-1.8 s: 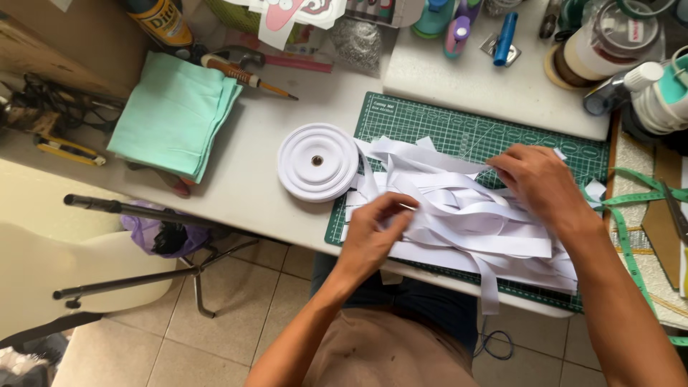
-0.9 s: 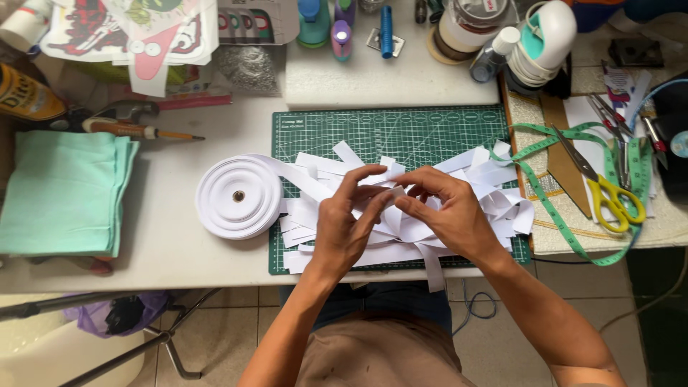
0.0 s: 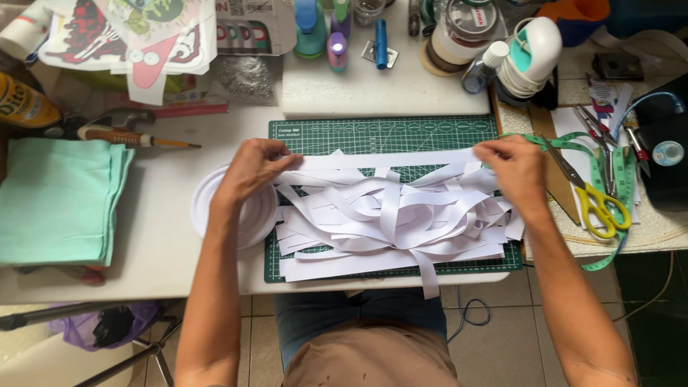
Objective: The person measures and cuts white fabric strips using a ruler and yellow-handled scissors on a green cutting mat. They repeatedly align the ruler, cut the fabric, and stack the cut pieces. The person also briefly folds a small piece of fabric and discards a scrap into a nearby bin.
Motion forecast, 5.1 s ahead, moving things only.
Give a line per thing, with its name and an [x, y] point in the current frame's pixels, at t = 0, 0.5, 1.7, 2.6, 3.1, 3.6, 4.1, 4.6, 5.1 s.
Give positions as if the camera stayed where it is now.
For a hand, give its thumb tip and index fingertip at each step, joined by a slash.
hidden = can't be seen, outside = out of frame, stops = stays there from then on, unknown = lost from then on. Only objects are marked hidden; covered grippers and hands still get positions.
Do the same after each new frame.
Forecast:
yellow-handled scissors: [587, 191] [587, 191] [587, 191] [587, 191] [587, 191] [587, 191] [587, 191] [587, 191] [575, 203]
white ribbon strip: [387, 159] [375, 134] [371, 135] [367, 132] [366, 132] [366, 134] [364, 135] [364, 135] [382, 136]
left hand: [299, 159]/[292, 161] [290, 141]/[285, 137] [277, 140]/[272, 138] [272, 128]/[263, 127] [272, 129]/[263, 126] [271, 132]/[263, 126] [270, 135]/[263, 129] [273, 135]/[265, 128] [307, 165]/[304, 161]
right hand: [479, 149]/[482, 142] [458, 146]/[462, 129] [445, 155]/[449, 135] [444, 154]/[448, 136] [444, 155]/[448, 137] [442, 156]/[447, 138] [443, 159]/[446, 139] [445, 150]/[448, 141] [585, 223]/[603, 204]

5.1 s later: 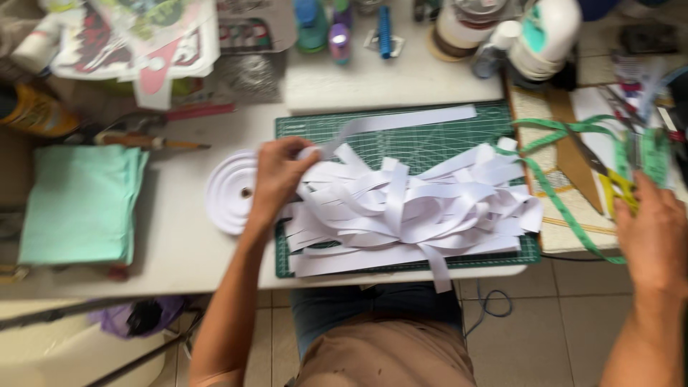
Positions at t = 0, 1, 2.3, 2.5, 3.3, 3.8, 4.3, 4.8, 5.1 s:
yellow-handled scissors: [608, 181] [392, 237] [385, 232] [385, 232] [619, 176] [606, 172] [610, 188] stops
white ribbon strip: [392, 120] [402, 144] [402, 144] [401, 145] [380, 156] [380, 156] [365, 158] [366, 158] [371, 156]
left hand: [318, 154]/[315, 151] [338, 165]/[342, 163] [341, 181]/[344, 180] [339, 181]/[342, 180] [283, 151]/[291, 152] [262, 149]/[269, 150] [248, 156]/[255, 156] [259, 155]/[266, 154] [260, 156]/[266, 157]
right hand: [618, 202]/[639, 180] [397, 274]/[377, 246] [381, 263]/[378, 242] [381, 262]/[379, 243] [610, 193]/[644, 190] [608, 177]/[613, 167] [424, 150]/[417, 137] [418, 158]/[415, 144] [419, 149]/[419, 141]

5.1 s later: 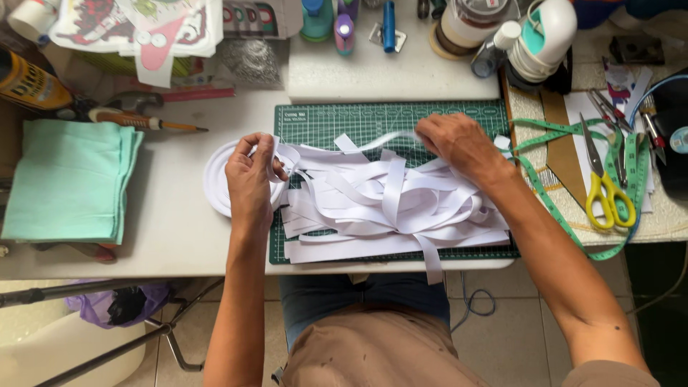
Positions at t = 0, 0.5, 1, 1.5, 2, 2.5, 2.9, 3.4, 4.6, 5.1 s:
roll of white ribbon: [237, 178] [237, 178] [237, 178] [244, 178] [227, 191] [233, 192] stops
white ribbon strip: [374, 144] [379, 188] hidden hidden hidden hidden hidden hidden hidden hidden
white ribbon strip: hidden hidden hidden [363, 137] [391, 138] [395, 137] [372, 124] [372, 121] [376, 116] [377, 115]
left hand: [267, 137]/[272, 139] [282, 127]/[287, 127] [388, 170]/[383, 161] [291, 176]/[276, 135] [296, 147]/[287, 155] [283, 151]/[283, 159] [275, 117]/[270, 114] [276, 118]/[271, 116] [278, 113]/[273, 108] [279, 109]/[274, 106]
right hand: [420, 140]/[420, 132] [448, 228]/[440, 214] [384, 172]/[373, 161] [433, 134]/[429, 136] [476, 124]/[473, 121] [501, 122]/[500, 119] [475, 121]/[486, 102] [454, 147]/[461, 125] [458, 137]/[458, 120] [457, 136]/[458, 120]

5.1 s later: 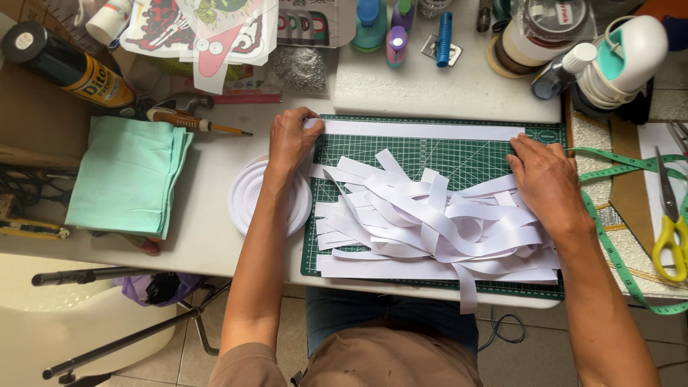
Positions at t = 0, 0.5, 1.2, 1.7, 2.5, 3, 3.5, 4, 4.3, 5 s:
yellow-handled scissors: [672, 220] [672, 220] [673, 242] [462, 287] [439, 272] [439, 272] [439, 273] [438, 272] [439, 272] [490, 241]
white ribbon strip: [424, 130] [415, 132] [424, 127] [453, 166] [450, 166] [449, 167] [449, 167] [447, 167] [447, 168] [408, 181]
left hand: [323, 118]/[318, 113] [323, 122]/[315, 116] [335, 118]/[328, 112] [405, 180]/[405, 180] [414, 214]/[415, 209] [414, 220]/[414, 216] [411, 222]/[414, 218] [404, 218]/[409, 215] [403, 219]/[407, 216] [408, 228]/[407, 213]
right hand: [509, 160]/[512, 142] [523, 165]/[532, 143] [652, 262]/[673, 241] [442, 320]/[442, 281] [439, 314]/[422, 267] [434, 314]/[423, 268] [429, 313]/[422, 271] [427, 311]/[424, 271] [428, 311]/[427, 272] [462, 260]/[473, 229]

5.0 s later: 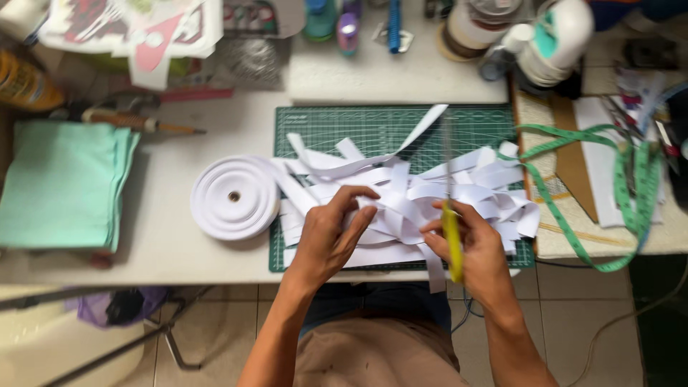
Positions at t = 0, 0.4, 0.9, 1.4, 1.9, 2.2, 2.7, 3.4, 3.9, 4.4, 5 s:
yellow-handled scissors: [450, 215] [422, 207] [437, 226] [403, 198] [524, 149] [590, 148] [623, 155] [620, 142] [627, 137] [629, 150] [629, 150]
roll of white ribbon: [234, 197] [234, 197] [234, 197] [234, 197] [230, 199] [238, 211] [240, 204] stops
white ribbon strip: [368, 162] [385, 160] hidden hidden hidden hidden hidden hidden hidden hidden hidden
white ribbon strip: hidden hidden hidden hidden [398, 182] [416, 155] [387, 128] [387, 128] [384, 126] [377, 123] [374, 120]
left hand: [371, 210]/[370, 195] [369, 164]/[364, 160] [324, 214]/[304, 215] [337, 197]/[346, 190] [317, 181]/[300, 185] [293, 157]/[292, 153] [294, 123]/[291, 119] [293, 122]/[291, 119] [290, 121]/[287, 120] [285, 120]/[282, 116] [281, 120]/[275, 115]
right hand: [426, 237]/[434, 206] [407, 234]/[423, 202] [421, 249]/[431, 219] [385, 235]/[388, 194] [480, 177]/[495, 157] [546, 156]/[570, 139] [587, 172]/[636, 158] [612, 167]/[630, 157] [622, 146]/[639, 137] [460, 149]/[467, 127] [458, 152]/[465, 124]

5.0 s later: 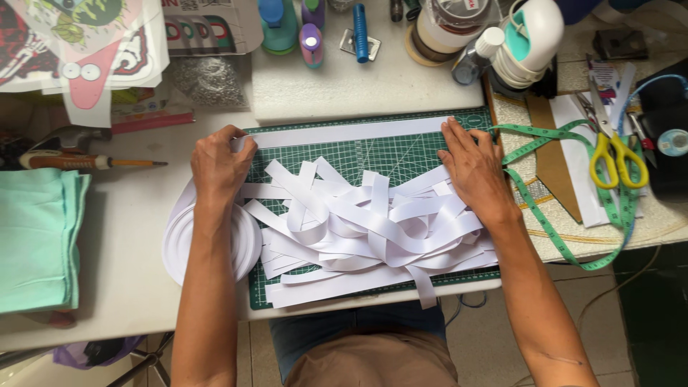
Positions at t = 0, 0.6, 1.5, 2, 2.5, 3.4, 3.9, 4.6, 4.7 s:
yellow-handled scissors: [609, 142] [609, 142] [609, 142] [609, 142] [609, 142] [600, 147] [620, 179] [398, 301] [395, 295]
white ribbon strip: [350, 131] [352, 130] [354, 130] [353, 131] [343, 130] [407, 162] [408, 172] [369, 173] [369, 173]
left hand: [250, 140]/[244, 134] [243, 140]/[235, 135] [244, 138]/[240, 133] [245, 138]/[241, 134] [242, 135]/[233, 126] [352, 234]/[346, 218] [337, 213]/[341, 210] [329, 212]/[332, 203] [333, 218]/[336, 206]
right hand: [440, 157]/[445, 127] [442, 154]/[443, 124] [439, 154]/[443, 127] [439, 154]/[442, 127] [437, 156]/[440, 132] [583, 157]/[605, 153] [586, 191]/[600, 176] [406, 345]/[384, 301] [400, 334]/[381, 296]

